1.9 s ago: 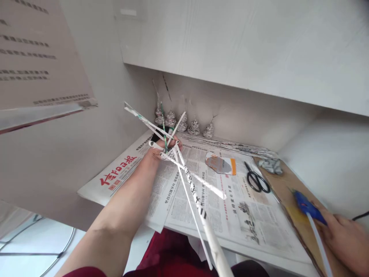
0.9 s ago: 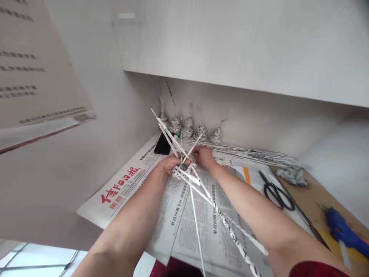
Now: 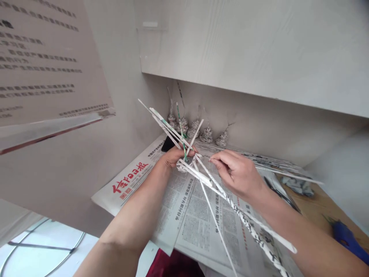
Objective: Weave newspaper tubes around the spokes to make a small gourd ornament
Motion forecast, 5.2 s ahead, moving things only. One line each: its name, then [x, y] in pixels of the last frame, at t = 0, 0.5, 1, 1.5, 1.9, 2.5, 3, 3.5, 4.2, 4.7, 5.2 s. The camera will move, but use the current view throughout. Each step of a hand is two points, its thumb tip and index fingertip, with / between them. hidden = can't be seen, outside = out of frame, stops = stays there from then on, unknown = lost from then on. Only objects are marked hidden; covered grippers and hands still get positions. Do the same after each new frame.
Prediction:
woven newspaper gourd with long spokes: [187, 164] [189, 166] [194, 168] [196, 169] [197, 169] [198, 171] [198, 170] [198, 171] [199, 172] [201, 174] [201, 175]
single rolled newspaper tube: [231, 168] [266, 191] [261, 193] [270, 196] [269, 196] [272, 200] [268, 207] [268, 209] [268, 210] [269, 212] [276, 223]
left hand: [195, 155]/[196, 154] [198, 158]/[200, 157] [204, 160]/[204, 158] [205, 161]/[207, 159] [206, 162]/[207, 161] [208, 164]/[209, 162] [207, 163]/[206, 160] [208, 163]/[208, 161] [210, 166]/[208, 162] [212, 167]/[208, 165] [212, 169]/[209, 167]
right hand: [216, 161]/[210, 162] [218, 160]/[212, 161] [216, 156]/[215, 156] [218, 159]/[217, 159] [219, 161]/[216, 162] [220, 164]/[214, 163] [223, 171]/[220, 172] [220, 171]/[221, 173] [221, 173]/[220, 171] [222, 173]/[220, 170] [228, 180]/[225, 182]

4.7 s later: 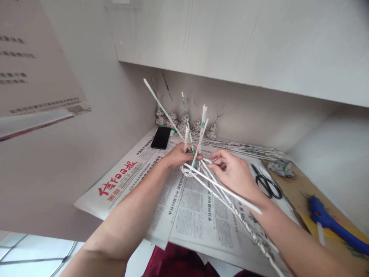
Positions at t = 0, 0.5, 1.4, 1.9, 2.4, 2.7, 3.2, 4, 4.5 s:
single rolled newspaper tube: [257, 196] [262, 206] [271, 211] [276, 215] [276, 217] [276, 217] [274, 215] [275, 216] [268, 215]
left hand: [203, 160]/[199, 158] [202, 161]/[200, 159] [205, 164]/[204, 161] [205, 165]/[203, 163] [205, 165]/[202, 163] [205, 166]/[202, 164] [205, 168]/[204, 166] stops
right hand: [212, 164]/[211, 161] [218, 171]/[216, 172] [218, 170]/[214, 171] [217, 170]/[214, 172] [216, 171]/[214, 169] [217, 171]/[213, 172] [221, 175]/[216, 174] [212, 171]/[214, 177] [213, 169]/[212, 172]

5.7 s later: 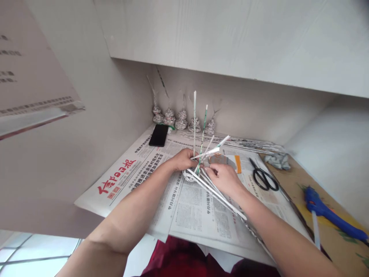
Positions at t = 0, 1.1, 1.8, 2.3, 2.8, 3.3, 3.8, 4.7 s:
woven newspaper gourd with long spokes: [194, 172] [183, 151] [201, 166] [208, 172] [208, 173] [208, 174] [211, 176] [213, 173]
single rolled newspaper tube: [254, 208] [244, 163] hidden hidden hidden hidden hidden hidden
left hand: [201, 168]/[201, 168] [187, 144]/[183, 145] [199, 159]/[201, 159] [204, 164]/[205, 165] [207, 163]/[205, 164] [208, 163]/[206, 165] [211, 166]/[212, 165] [209, 162]/[208, 161]
right hand: [206, 168]/[212, 178] [240, 168]/[240, 162] [210, 167]/[210, 166] [206, 176]/[209, 170] [213, 178]/[219, 175] [213, 174]/[216, 175] [213, 172]/[212, 161] [217, 170]/[215, 166]

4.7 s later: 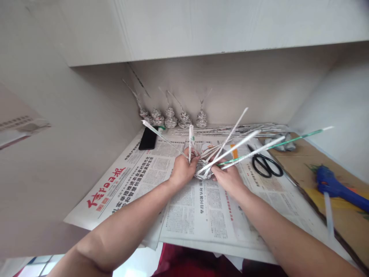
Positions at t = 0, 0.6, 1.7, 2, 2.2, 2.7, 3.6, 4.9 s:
woven newspaper gourd with long spokes: [204, 168] [210, 174] [206, 176] [206, 179] [206, 176] [206, 179] stops
left hand: [198, 156]/[197, 156] [208, 166]/[206, 159] [205, 164]/[202, 165] [208, 168]/[203, 164] [205, 169]/[203, 163] [205, 170]/[203, 168] [206, 170]/[206, 169] [201, 169]/[207, 170]
right hand: [208, 165]/[207, 160] [208, 161]/[210, 160] [208, 165]/[208, 166] [207, 166]/[207, 165] [207, 166]/[207, 166] [209, 168]/[210, 167] [215, 156]/[217, 157] [219, 170]/[215, 176]

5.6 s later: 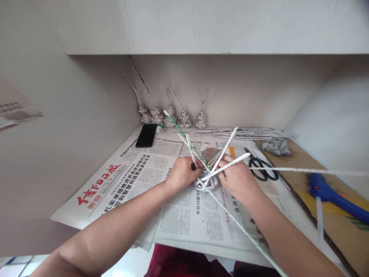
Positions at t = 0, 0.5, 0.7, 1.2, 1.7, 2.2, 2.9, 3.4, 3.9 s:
left hand: [200, 169]/[204, 169] [201, 170]/[205, 171] [204, 171]/[204, 171] [207, 171]/[206, 167] [206, 171]/[206, 166] [205, 170]/[208, 162] [205, 170]/[204, 169] [203, 168]/[203, 167] [202, 168]/[203, 162]
right hand: [220, 169]/[213, 169] [212, 173]/[208, 170] [212, 174]/[209, 171] [213, 171]/[207, 168] [212, 170]/[206, 169] [207, 167]/[207, 169] [206, 169]/[205, 166] [208, 166]/[213, 170] [212, 171]/[209, 168]

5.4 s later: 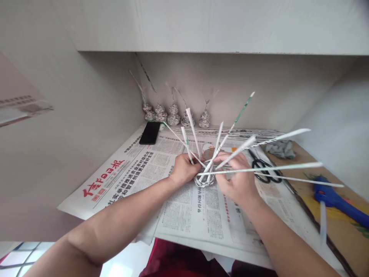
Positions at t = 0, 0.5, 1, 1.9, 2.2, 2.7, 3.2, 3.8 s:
woven newspaper gourd with long spokes: [205, 175] [206, 176] [206, 178] [206, 180] [206, 179] [203, 181] stops
left hand: [204, 164]/[206, 162] [200, 166]/[207, 162] [199, 167]/[209, 163] [213, 165]/[206, 150] [202, 158]/[205, 145] [207, 167]/[207, 161] [204, 174]/[207, 168] [202, 172]/[205, 172]
right hand: [221, 168]/[216, 163] [217, 166]/[218, 171] [214, 168]/[209, 170] [214, 169]/[210, 173] [215, 171]/[210, 174] stops

